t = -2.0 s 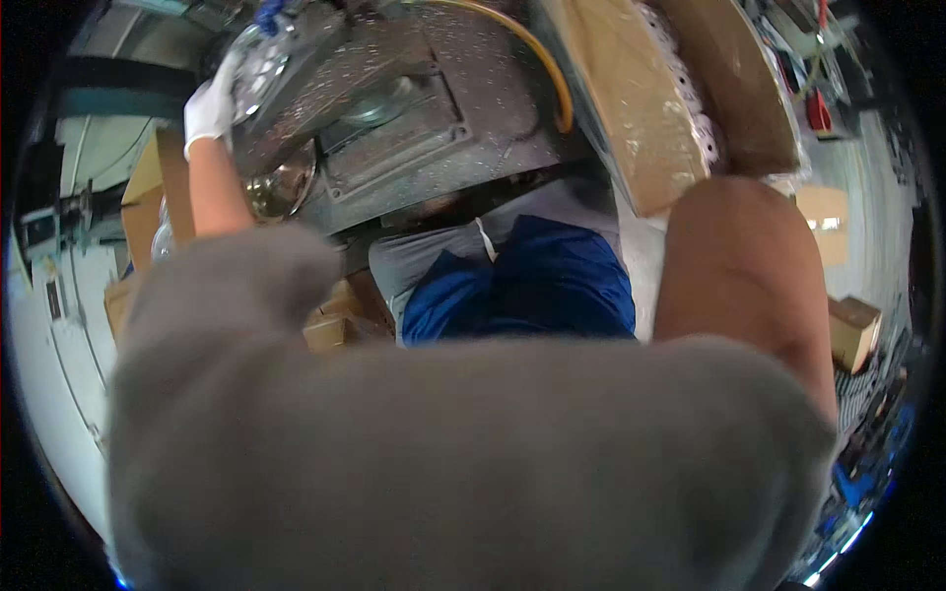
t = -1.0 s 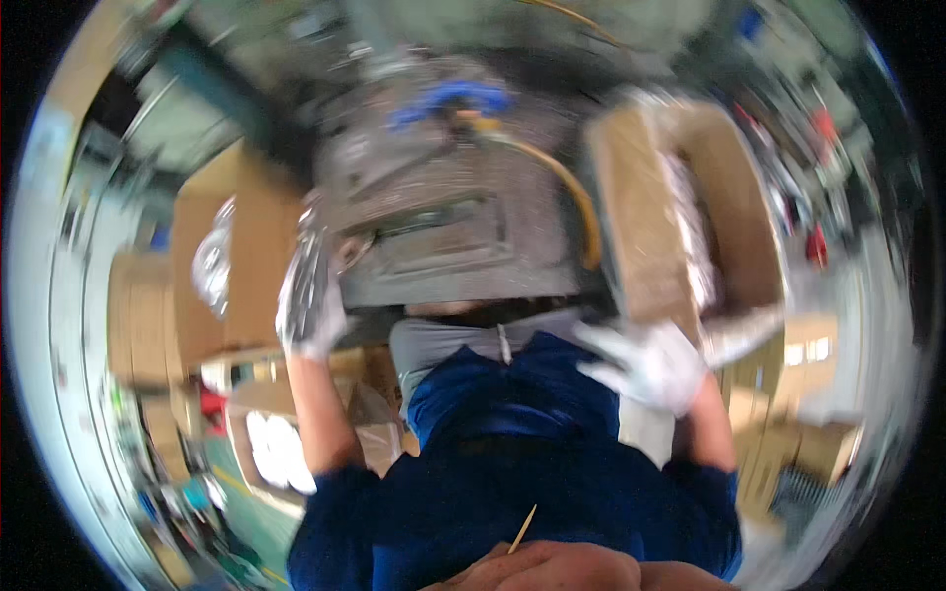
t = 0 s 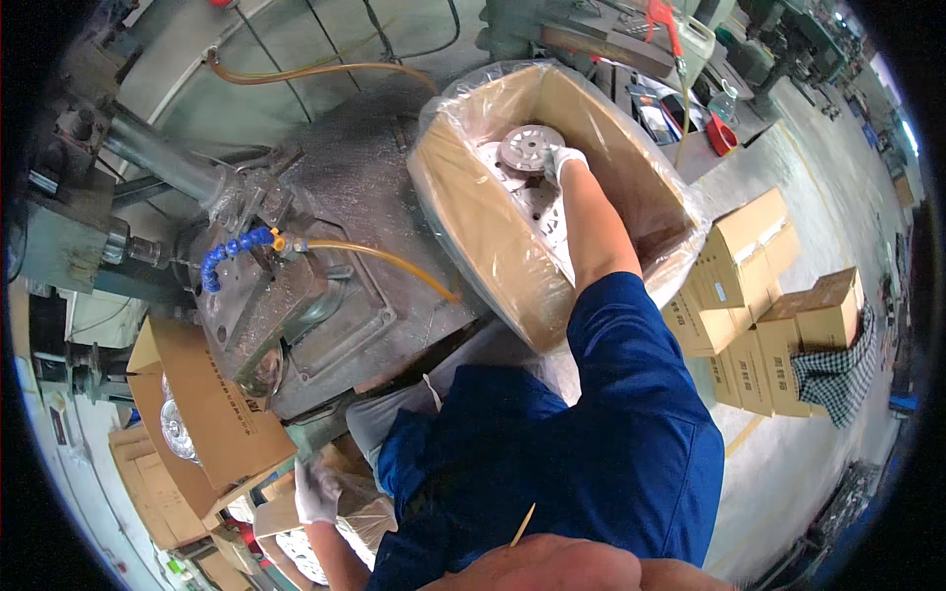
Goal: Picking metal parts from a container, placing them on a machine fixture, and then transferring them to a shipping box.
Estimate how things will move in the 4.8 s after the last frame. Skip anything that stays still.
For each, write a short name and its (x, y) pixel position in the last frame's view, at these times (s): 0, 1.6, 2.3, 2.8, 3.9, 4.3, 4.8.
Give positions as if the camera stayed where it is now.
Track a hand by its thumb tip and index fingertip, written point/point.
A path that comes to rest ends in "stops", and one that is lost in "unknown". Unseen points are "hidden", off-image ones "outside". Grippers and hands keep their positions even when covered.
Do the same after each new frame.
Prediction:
round silver metal disc: hidden (295, 533) (317, 536) (329, 549) (283, 365) (243, 266) (241, 266)
left hand: (296, 459)/(318, 456) (280, 552)/(288, 546) (332, 537)/(328, 544) (312, 562)/(312, 554) (256, 372)/(242, 358) (221, 270)/(212, 272) (220, 270)/(224, 281)
right hand: (549, 144)/(545, 154) (609, 166)/(590, 146) (449, 365)/(445, 336) (458, 365)/(445, 348) (361, 373)/(359, 371) (449, 370)/(449, 371) (454, 358)/(456, 358)

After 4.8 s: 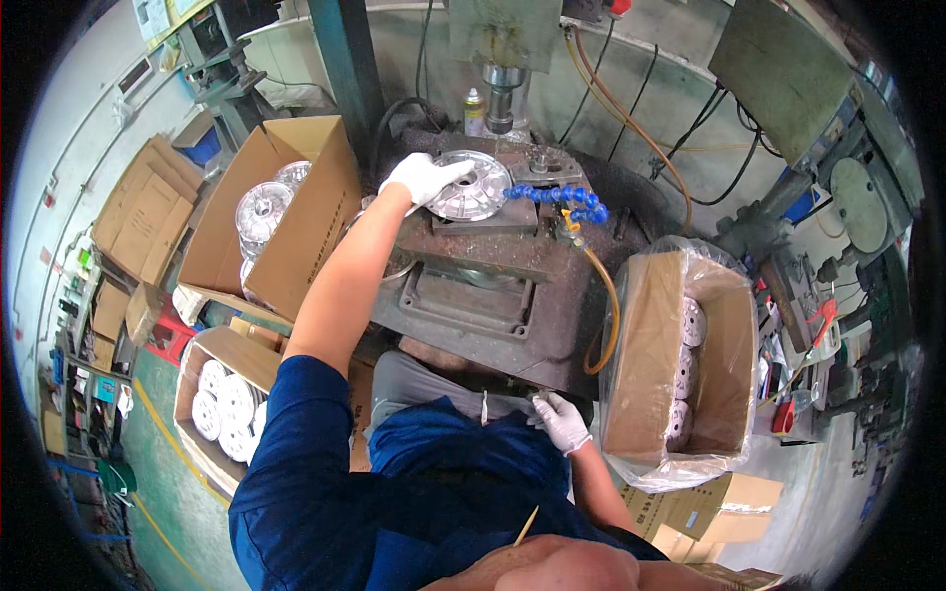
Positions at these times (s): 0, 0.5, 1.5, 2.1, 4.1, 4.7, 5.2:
round silver metal disc: (469, 185) (469, 187) (473, 183) (475, 185) (396, 376) (704, 347) (670, 367)
left hand: (469, 171)/(445, 177) (468, 173)/(437, 174) (467, 171)/(443, 172) (465, 171)/(442, 171) (412, 349)/(424, 359) (402, 332)/(418, 352) (322, 344)/(338, 356)
right hand: (535, 401)/(528, 402) (531, 409)/(530, 408) (523, 416)/(529, 412) (522, 412)/(530, 406) (504, 423)/(513, 380) (718, 358)/(720, 360) (676, 379)/(680, 385)

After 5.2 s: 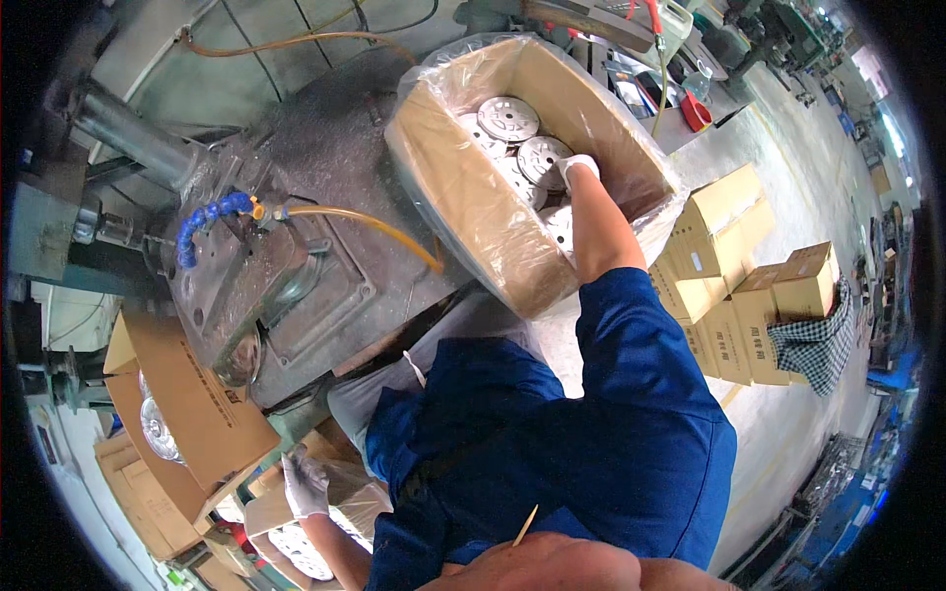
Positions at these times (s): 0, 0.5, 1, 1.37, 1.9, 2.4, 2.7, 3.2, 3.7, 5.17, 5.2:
round silver metal disc: hidden hidden (332, 546) (312, 526) (257, 462) (298, 370) (241, 364) (205, 258) stops
left hand: (281, 455)/(300, 447) (290, 527)/(297, 528) (343, 579)/(334, 575) (308, 541)/(302, 547) (258, 489)/(261, 477) (273, 372)/(251, 351) (228, 354)/(210, 345) (190, 249)/(181, 262) (191, 254)/(193, 259) (193, 251)/(192, 267) (193, 251)/(192, 267)
right hand: (557, 168)/(568, 166) (593, 116)/(574, 100) (426, 269)/(433, 250) (423, 305)/(433, 270) (321, 399)/(336, 440) (312, 335)/(295, 297) (332, 348)/(321, 328) (450, 360)/(449, 346) (435, 350)/(436, 329) (448, 368)/(444, 343) (448, 369)/(443, 343)

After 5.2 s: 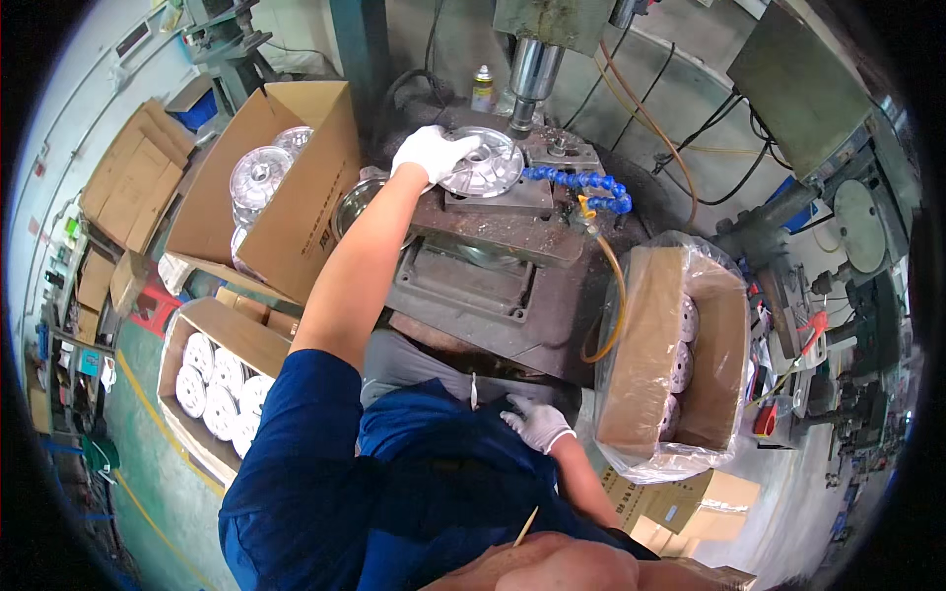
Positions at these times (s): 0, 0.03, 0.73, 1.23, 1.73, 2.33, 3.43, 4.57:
round silver metal disc: (482, 163) (481, 163) (485, 161) (484, 161) (430, 173) (554, 402) (656, 423) hidden
left hand: (476, 144)/(446, 144) (477, 144)/(446, 143) (483, 143)/(449, 144) (481, 144)/(445, 144) (414, 142)/(407, 142) (487, 358)/(487, 368) (347, 347)/(343, 355) (185, 399)/(187, 385)
right hand: (504, 415)/(513, 397) (504, 415)/(513, 397) (506, 414)/(515, 394) (513, 415)/(520, 394) (521, 418)/(530, 399) (595, 405)/(598, 387) (644, 410)/(649, 390) (575, 399)/(578, 380)

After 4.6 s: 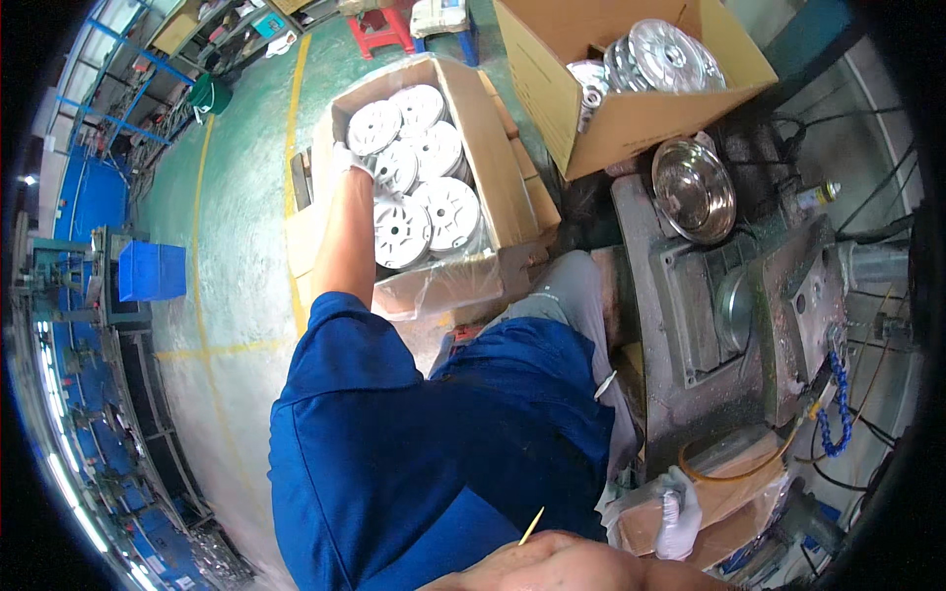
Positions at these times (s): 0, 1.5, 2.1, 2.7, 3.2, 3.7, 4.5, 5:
round silver metal disc: (390, 167) (647, 353) (777, 258) (809, 280) (816, 286) stops
small thin-handled brush: hidden hidden hidden hidden hidden (655, 196) (667, 195) (835, 287)
left hand: (347, 128)/(361, 117) (676, 375)/(736, 334) (805, 275)/(800, 205) (820, 276)/(790, 219) (830, 245)/(812, 168) (647, 205)/(641, 173) (660, 196)/(658, 187) (826, 295)/(831, 277)
right hand: (670, 493)/(674, 473) (693, 428)/(696, 400) (649, 428)/(648, 408) (626, 434)/(625, 427) (621, 443)/(625, 437) (625, 448)/(634, 441) (611, 450)/(623, 442) (607, 448)/(618, 441)

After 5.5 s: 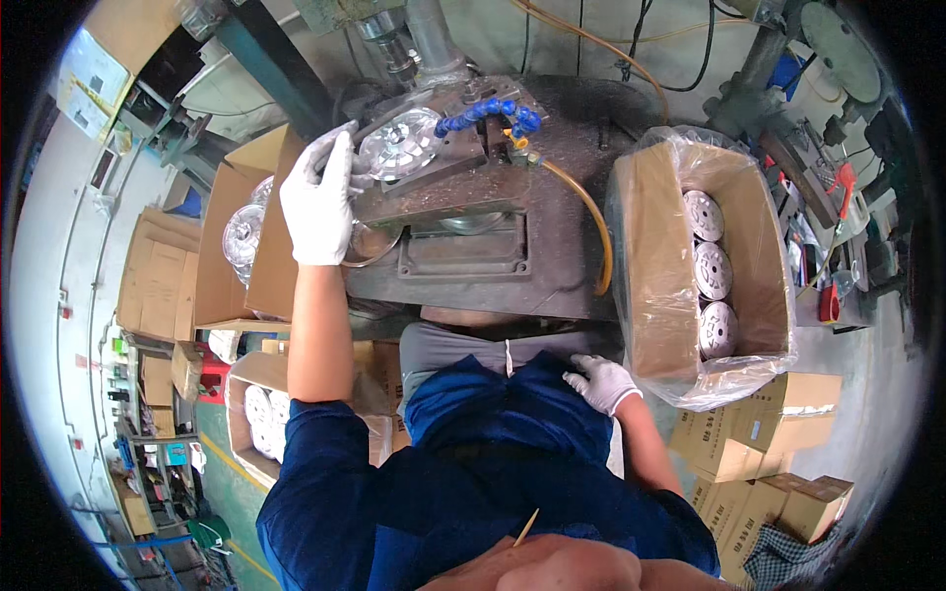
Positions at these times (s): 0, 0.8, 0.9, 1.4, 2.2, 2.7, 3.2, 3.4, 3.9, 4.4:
small thin-handled brush: (364, 131) (369, 130) (378, 131) (342, 247) hidden hidden hidden hidden hidden hidden
left hand: (344, 137)/(350, 127) (344, 144)/(347, 132) (344, 159)/(346, 143) (344, 255)/(338, 244) (407, 126)/(384, 139) (408, 126)/(385, 139) (410, 126)/(386, 139) (410, 127)/(387, 141) (408, 126)/(388, 141) (395, 116)/(380, 135)
right hand: (568, 376)/(575, 357) (558, 376)/(566, 355) (558, 378)/(567, 356) (558, 380)/(567, 357) (564, 390)/(573, 368) (532, 357)/(533, 349) (547, 335)/(534, 348) stops

